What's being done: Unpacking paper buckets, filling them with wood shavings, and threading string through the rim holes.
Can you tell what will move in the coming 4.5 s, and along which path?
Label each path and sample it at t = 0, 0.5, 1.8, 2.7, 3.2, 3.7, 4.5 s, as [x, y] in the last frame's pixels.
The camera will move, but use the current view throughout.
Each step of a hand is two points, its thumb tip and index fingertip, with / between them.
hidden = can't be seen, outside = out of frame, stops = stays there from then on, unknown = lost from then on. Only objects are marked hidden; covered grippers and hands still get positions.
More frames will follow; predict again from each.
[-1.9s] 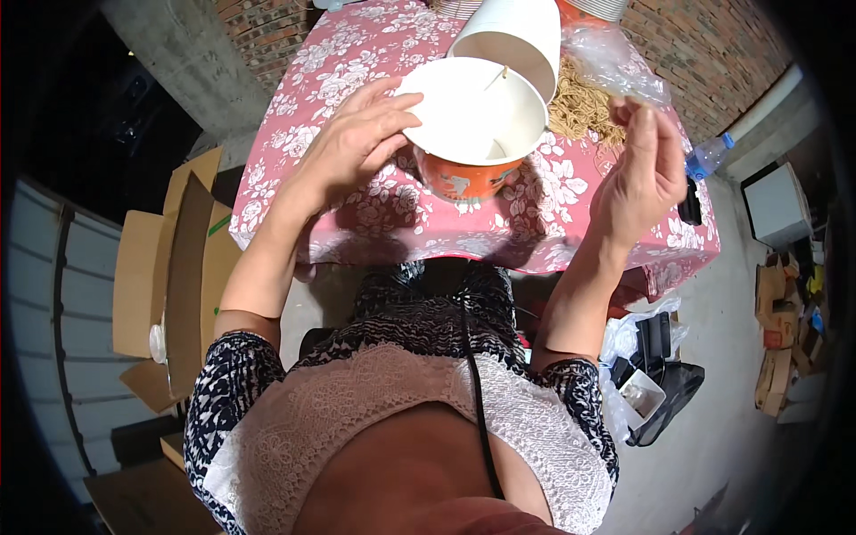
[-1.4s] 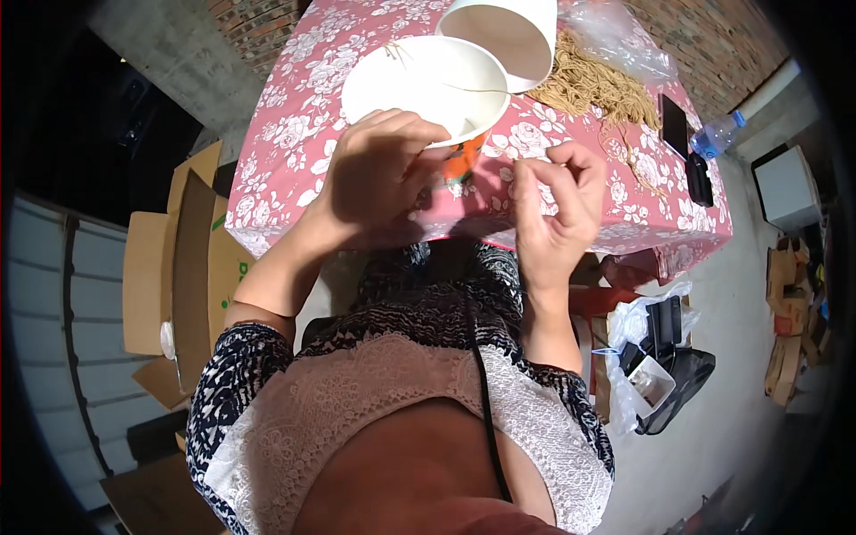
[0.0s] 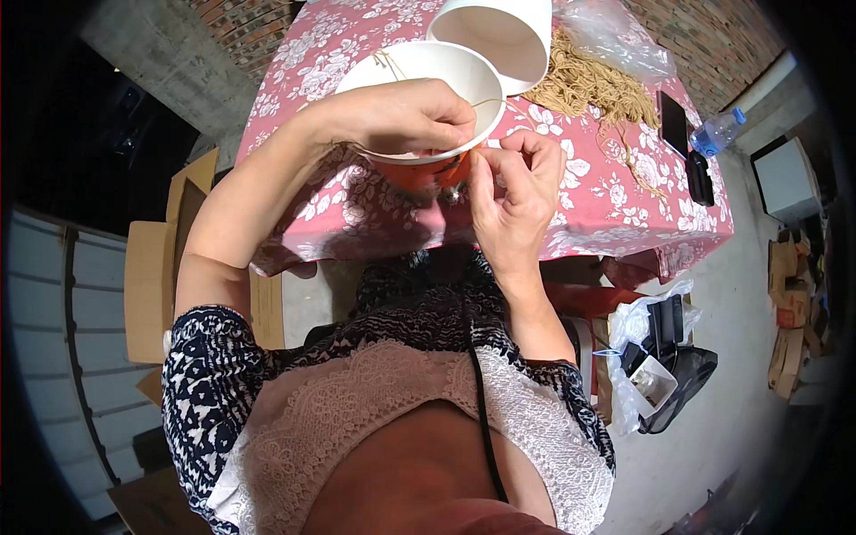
piece of tan string: [475, 150] [488, 146] [478, 128] [479, 125] [481, 123] [477, 123] [480, 115]
left hand: [463, 150]/[451, 158] [463, 104]/[460, 121] [480, 116]/[468, 122] [478, 133]/[471, 124] [471, 119]/[474, 115] [463, 112]/[458, 112] [468, 115]/[465, 118]
right hand: [479, 159]/[485, 155] [512, 152]/[519, 138] [488, 136]/[498, 133] [503, 115]/[510, 110] [494, 136]/[497, 126] [488, 120]/[494, 116] [487, 121]/[486, 122]

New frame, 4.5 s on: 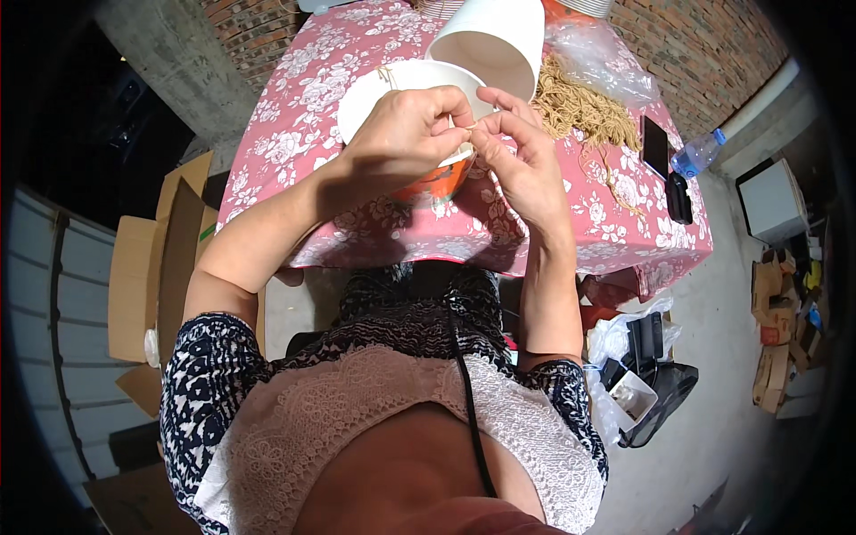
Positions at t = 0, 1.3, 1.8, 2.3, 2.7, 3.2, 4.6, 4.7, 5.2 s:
orange Halloween paper bucket: [419, 128] [419, 123] [414, 124] [414, 123] [418, 131] [421, 133] [424, 145] [413, 142] [260, 51]
piece of tan string: [469, 132] [465, 153] [459, 142] [462, 140] [461, 157] [467, 157] [483, 154] [469, 156] hidden
left hand: [458, 132]/[455, 135] [441, 156]/[441, 157] [444, 139]/[443, 140] [436, 156]/[437, 152] [451, 156]/[450, 151] [456, 164]/[454, 150] [351, 117]/[329, 127] [344, 129]/[326, 146] [303, 65]/[296, 66]
right hand: [476, 138]/[475, 139] [481, 141]/[481, 139] [483, 142]/[477, 144] [477, 141]/[480, 140] [470, 160]/[475, 159] [478, 159]/[473, 162] [500, 148]/[503, 144] [482, 158]/[484, 147] [502, 168]/[497, 155]

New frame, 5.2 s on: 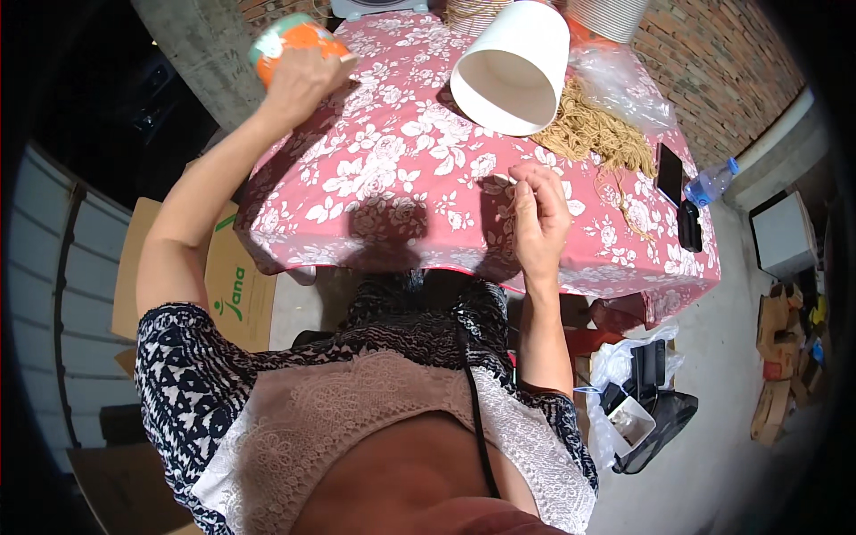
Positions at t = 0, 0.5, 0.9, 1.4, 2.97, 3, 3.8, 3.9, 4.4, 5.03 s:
orange Halloween paper bucket: [294, 48] [337, 79] stops
orange Halloween paper bucket: hidden hidden [503, 92] [518, 97] [443, 125] [443, 129] [452, 139] stops
piece of tan string: hidden hidden hidden hidden hidden hidden [613, 179] [594, 180] [496, 253] [478, 265]
left hand: [333, 68]/[326, 68] [431, 87]/[424, 81] [451, 92]/[447, 85] [459, 104]/[459, 90] [382, 82]/[367, 91] [383, 87]/[368, 96] [361, 142]/[364, 145] [390, 183]/[395, 181] [479, 269]/[490, 246] [463, 268]/[461, 265]
right hand: [520, 186]/[516, 173] [540, 175]/[537, 168] [548, 117]/[559, 115] [558, 119]/[567, 123] [642, 177]/[635, 181] [643, 183]/[638, 188] [605, 203]/[609, 205] [591, 212]/[595, 219] [512, 247]/[502, 251] [491, 264]/[502, 236]

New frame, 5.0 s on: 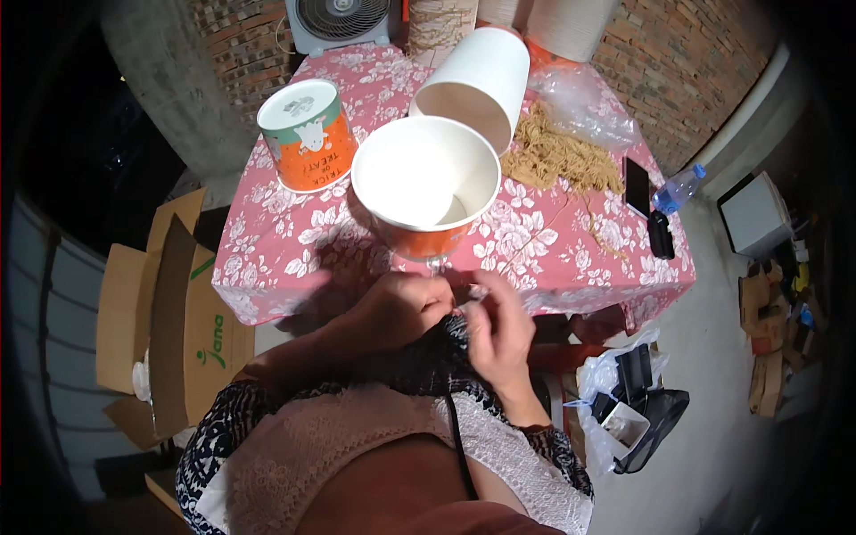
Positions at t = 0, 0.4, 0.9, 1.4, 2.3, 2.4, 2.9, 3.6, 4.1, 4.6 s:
orange Halloween paper bucket: [425, 185] [425, 185] [425, 185] [425, 185] [443, 195] [444, 194] [437, 186] [449, 196] [443, 206] [444, 216]
piece of tan string: [461, 305] [459, 305] [480, 295] [481, 281] [534, 251] [533, 249] [513, 234] [527, 187] [529, 182] [521, 177]
left hand: [447, 308]/[445, 305] [444, 299]/[442, 293] [456, 311]/[461, 304] [442, 231]/[446, 219] [389, 152]/[389, 151] [392, 147]/[392, 147] [400, 138]/[396, 139] [419, 137]/[427, 130] [429, 147]/[430, 146] [441, 166]/[440, 167]
right hand: [474, 303]/[482, 277] [472, 309]/[478, 286] [471, 311]/[468, 292] [488, 281]/[484, 280] [538, 263]/[532, 262] [538, 260]/[532, 259] [512, 243]/[510, 240] [527, 189]/[526, 196] [536, 191]/[530, 192] [524, 187]/[526, 162]

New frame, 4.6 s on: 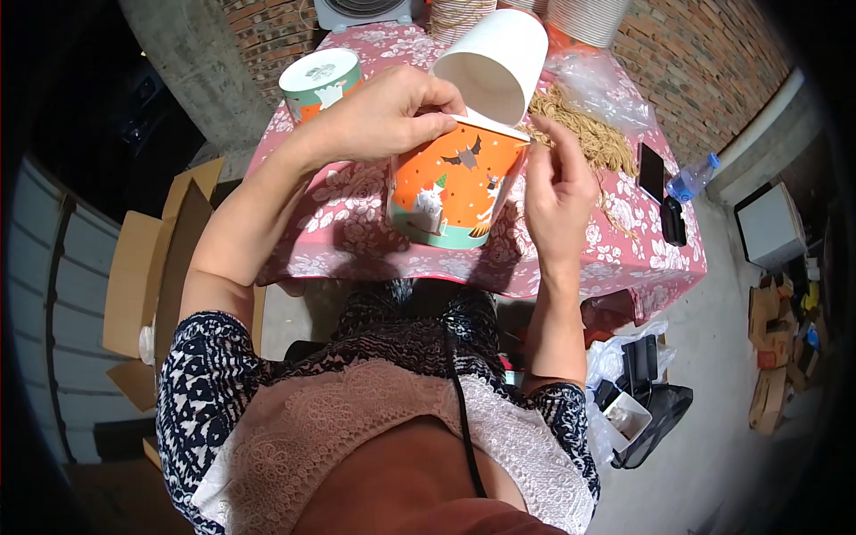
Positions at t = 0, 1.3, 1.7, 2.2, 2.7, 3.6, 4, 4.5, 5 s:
orange Halloween paper bucket: [456, 178] [439, 153] [445, 153] [444, 154] [441, 153] [422, 207] [431, 196] [437, 195] [451, 198]
piece of tan string: [532, 142] [471, 175] [469, 176] [467, 177] [464, 178] [539, 220] hidden hidden hidden
left hand: [455, 124]/[454, 126] [445, 195]/[442, 194] [457, 188]/[457, 193] [458, 192]/[450, 197] [318, 144]/[321, 163] [400, 144]/[403, 147] [442, 121]/[434, 111] [460, 135]/[454, 138] [461, 133]/[452, 140]
right hand: [535, 151]/[538, 127] [474, 202]/[487, 177] [477, 198]/[489, 180] [476, 194]/[488, 181] [478, 204]/[489, 186] [543, 170]/[539, 163] [490, 153]/[485, 152] [495, 152]/[484, 143] [513, 157]/[496, 149]

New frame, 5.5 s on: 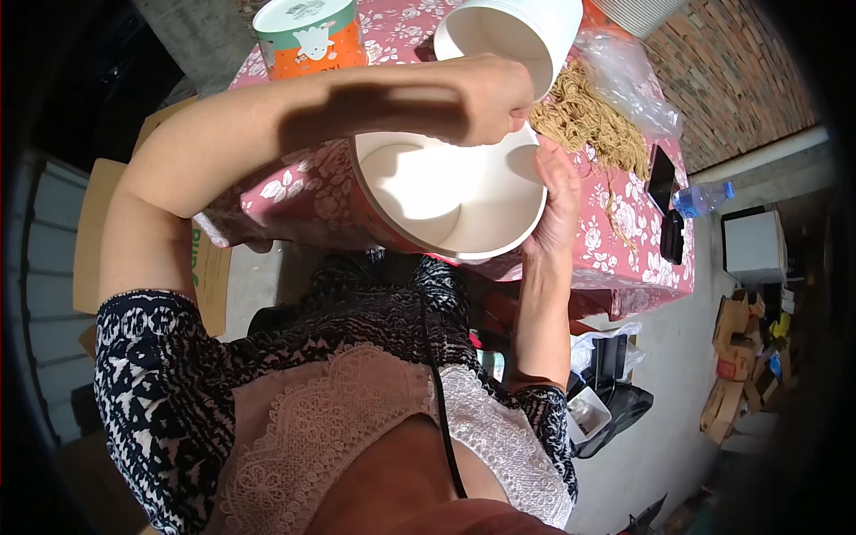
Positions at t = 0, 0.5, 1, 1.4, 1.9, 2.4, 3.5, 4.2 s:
orange Halloween paper bucket: [449, 181] [440, 176] [431, 173] [428, 177] [424, 177] [424, 146] [416, 147] [446, 149]
piece of tan string: hidden hidden hidden hidden hidden [498, 126] [466, 254] [508, 224]
left hand: [505, 124]/[489, 125] [491, 123]/[479, 130] [488, 127]/[477, 141] [490, 130]/[476, 143] [480, 116]/[464, 123] [189, 160]/[178, 182] [446, 252]/[441, 251] [383, 160]/[386, 141]
right hand: [540, 149]/[529, 141] [534, 142]/[521, 141] [524, 138]/[512, 136] [516, 137]/[506, 137] [514, 134]/[501, 134] [529, 111]/[504, 108] [483, 261]/[482, 243] [521, 235]/[526, 232]

